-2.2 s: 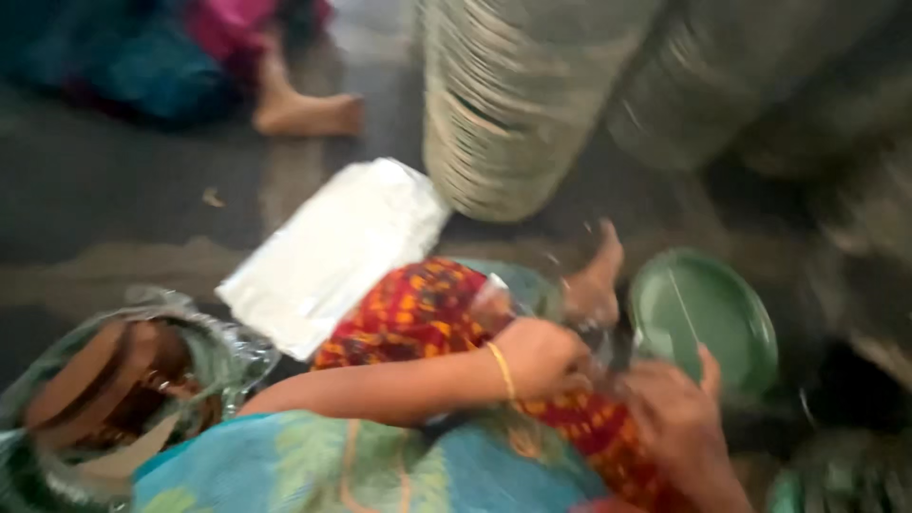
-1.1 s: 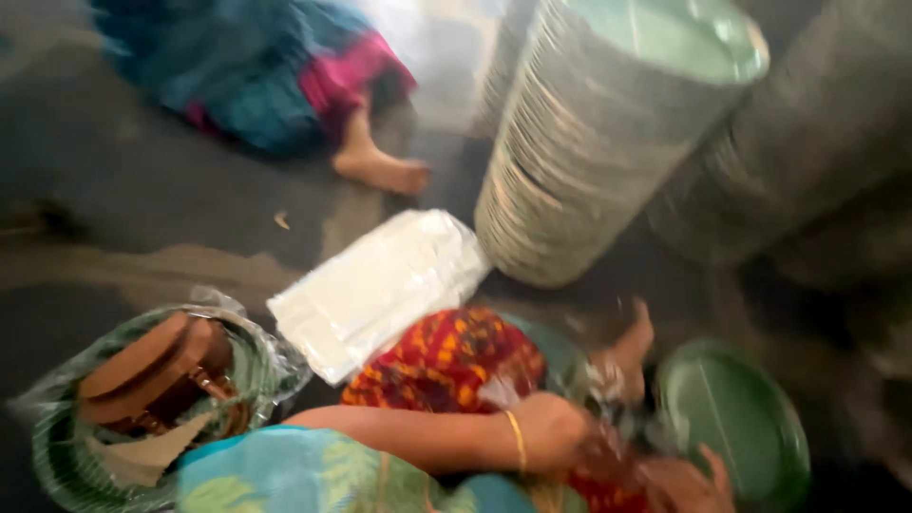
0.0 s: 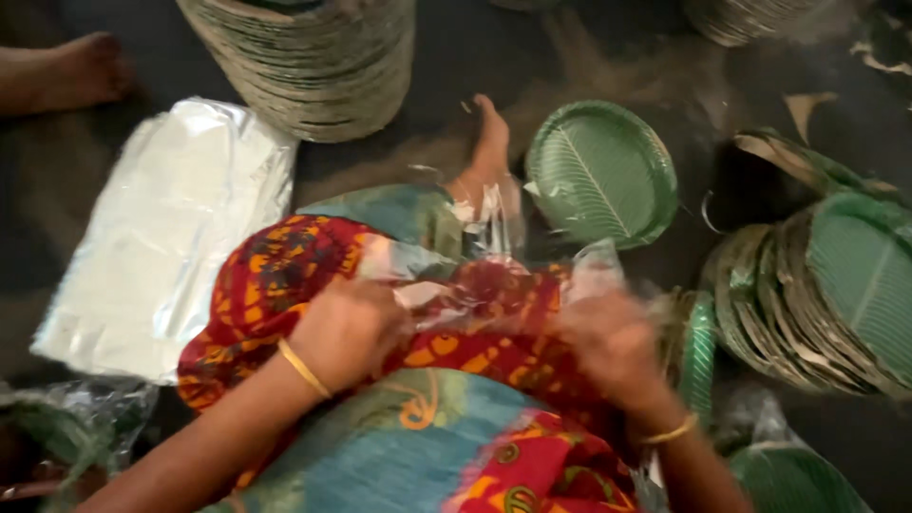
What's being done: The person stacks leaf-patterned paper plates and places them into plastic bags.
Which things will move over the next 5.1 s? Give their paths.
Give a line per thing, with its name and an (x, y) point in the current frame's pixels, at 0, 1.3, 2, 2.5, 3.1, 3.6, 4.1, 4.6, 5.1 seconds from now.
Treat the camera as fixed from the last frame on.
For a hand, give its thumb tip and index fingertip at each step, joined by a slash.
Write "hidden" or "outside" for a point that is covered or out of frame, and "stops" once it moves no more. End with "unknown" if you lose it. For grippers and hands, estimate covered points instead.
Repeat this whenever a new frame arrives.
clear plastic bag: (492, 278) (574, 289) (490, 214) (529, 144) (578, 222) (573, 254) (603, 267) (470, 252) (522, 380)
bundle of green leaf-patterned plates: (684, 363) (684, 363) (684, 363) (684, 363) (684, 363) (694, 382) (623, 300) (472, 279) (535, 420)
left hand: (411, 345)/(404, 339) (497, 289)/(497, 287) (544, 77)/(525, 32) (393, 120)/(400, 80) (486, 240)/(482, 198) (539, 340)/(564, 302) unknown
right hand: (561, 329)/(551, 326) (527, 308)/(532, 278) (502, 262)/(516, 225) (635, 187)/(667, 164) (673, 297)/(674, 277) (572, 276)/(619, 220) (723, 286)/(727, 280) (602, 277)/(601, 270) (693, 379)/(732, 322)

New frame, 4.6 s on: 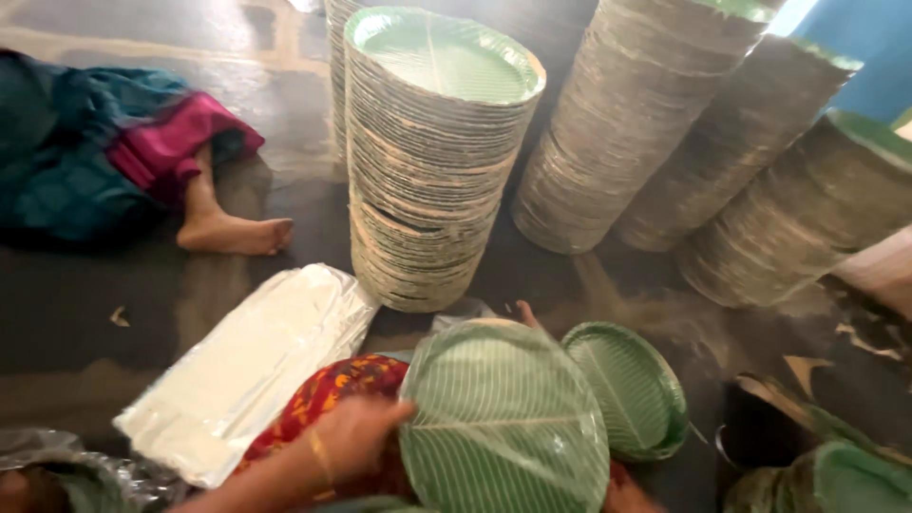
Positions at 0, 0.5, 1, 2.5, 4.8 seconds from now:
clear plastic bag: (499, 406) (557, 488) (754, 471) outside hidden
bundle of green leaf-patterned plates: (503, 420) (584, 472) outside outside hidden
left hand: (393, 436)/(413, 415) (415, 440)/(430, 400) (491, 384)/(507, 365) (513, 484)/(516, 477) (374, 317)/(373, 306)
right hand: (616, 456)/(614, 450) outside/(717, 473) outside outside unknown

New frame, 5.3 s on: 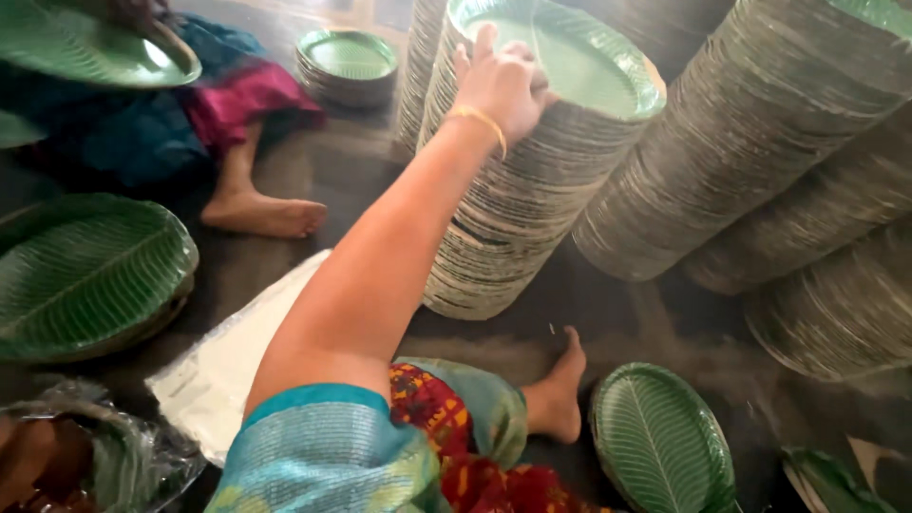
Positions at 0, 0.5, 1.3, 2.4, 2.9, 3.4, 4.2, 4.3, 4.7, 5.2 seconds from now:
small stack of green leaf-patterned plates: (563, 54) (594, 97) (564, 445) (569, 447) (459, 379) (414, 392) outside outside outside outside
left hand: (548, 92)/(546, 81) (563, 147)/(579, 113) (544, 490)/(555, 409) (548, 483)/(560, 412) (382, 371)/(378, 315) (288, 388)/(283, 338) outside/(574, 487) outside outside/(605, 501) outside/(568, 485)

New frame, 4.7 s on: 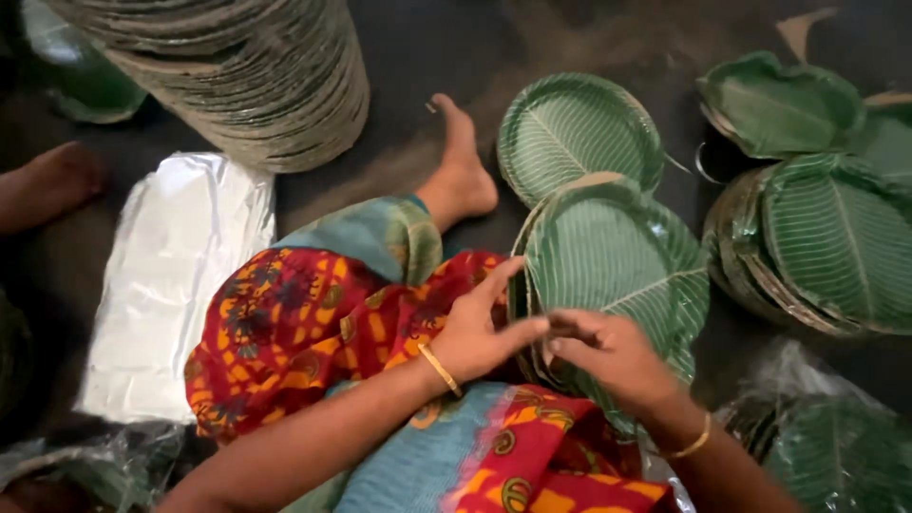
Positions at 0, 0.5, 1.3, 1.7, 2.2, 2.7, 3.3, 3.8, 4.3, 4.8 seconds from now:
small stack of green leaf-patterned plates: (577, 292) (588, 306) (626, 303) (631, 310) (625, 299) (620, 303) (610, 273) (601, 275) (410, 265) (360, 277)
green leaf-patterned plate with dented rim: (620, 292) (593, 299) (676, 292) (679, 301) (669, 297) (659, 307) (615, 269) (607, 272) (414, 246) (292, 215)
left hand: (533, 324)/(523, 261) (511, 319)/(496, 263) (548, 302)/(526, 255) (547, 287)/(535, 252) (530, 289)/(519, 268) (532, 277)/(515, 232) (537, 300)/(534, 288) (524, 292)/(524, 274) (329, 306)/(331, 289) (286, 329)/(291, 314)
right hand: (561, 345)/(546, 326) (869, 302)/(872, 268) (562, 288)/(578, 248) (567, 295)/(584, 254) (559, 311)/(570, 263) (538, 293)/(546, 253) (553, 285)/(568, 244) (541, 296)/(559, 248) (533, 236)/(535, 202) (538, 209)/(547, 204)

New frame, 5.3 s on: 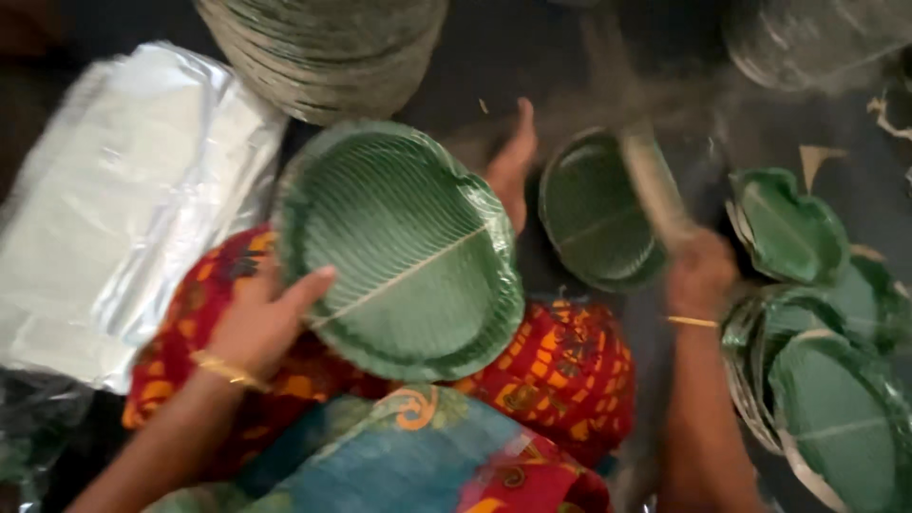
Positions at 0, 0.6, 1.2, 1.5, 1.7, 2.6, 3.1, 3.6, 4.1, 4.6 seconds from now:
small stack of green leaf-patterned plates: (399, 254) (413, 262) (435, 233) (435, 229) (430, 234) (427, 246) (459, 257) (603, 379) (602, 384) (605, 376)
green leaf-patterned plate: (644, 164) (421, 257) (429, 232) (426, 228) (417, 234) (410, 252) hidden hidden hidden hidden
green leaf-patterned plate with tan edge: hidden hidden outside outside outside (456, 22) (471, 254) (621, 383) (625, 388) (625, 378)
left hand: (330, 274)/(314, 248) (346, 255)/(348, 239) (392, 275)/(367, 235) (393, 274)/(372, 235) (390, 277)/(371, 234) (388, 262)/(364, 222) (386, 269)/(382, 233) (552, 353)/(541, 290) (578, 319)/(556, 288) (568, 314)/(544, 298)
right hand: (695, 241)/(695, 239) (445, 352)/(432, 337) outside outside outside (446, 239)/(439, 220) (437, 362)/(430, 319) (540, 356)/(568, 311) (554, 362)/(581, 319) (549, 379)/(578, 332)

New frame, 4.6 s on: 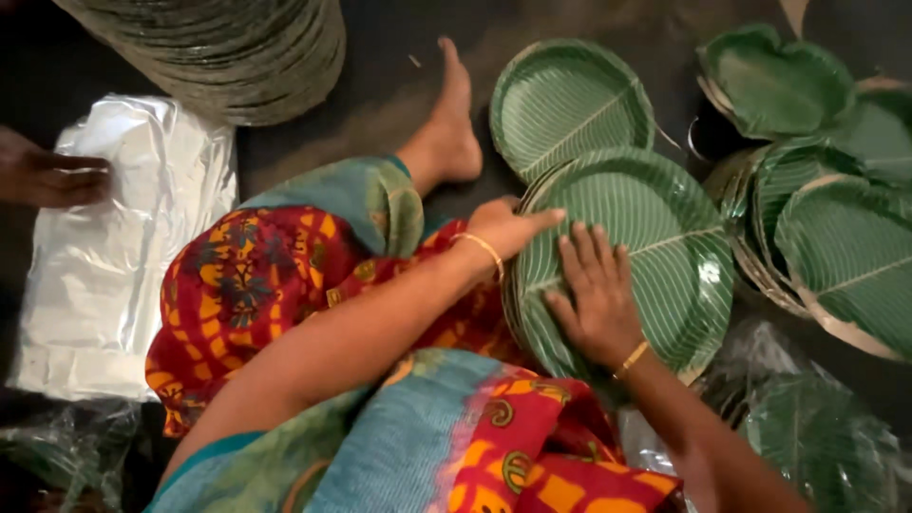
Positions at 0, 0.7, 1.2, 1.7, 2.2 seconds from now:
small stack of green leaf-patterned plates: (610, 278) (595, 283) (597, 273) (601, 274) (584, 282)
green leaf-patterned plate with tan edge: (624, 271) (618, 278) (610, 266) (616, 266) (603, 267)
left hand: (557, 228)/(535, 223) (513, 211)/(518, 197) (561, 303)/(506, 220) (537, 221)/(543, 223) (537, 272)/(535, 218)
right hand: (551, 295)/(567, 240) (564, 293)/(570, 240) (555, 277)/(569, 229) (570, 292)/(580, 236) (570, 308)/(584, 246)

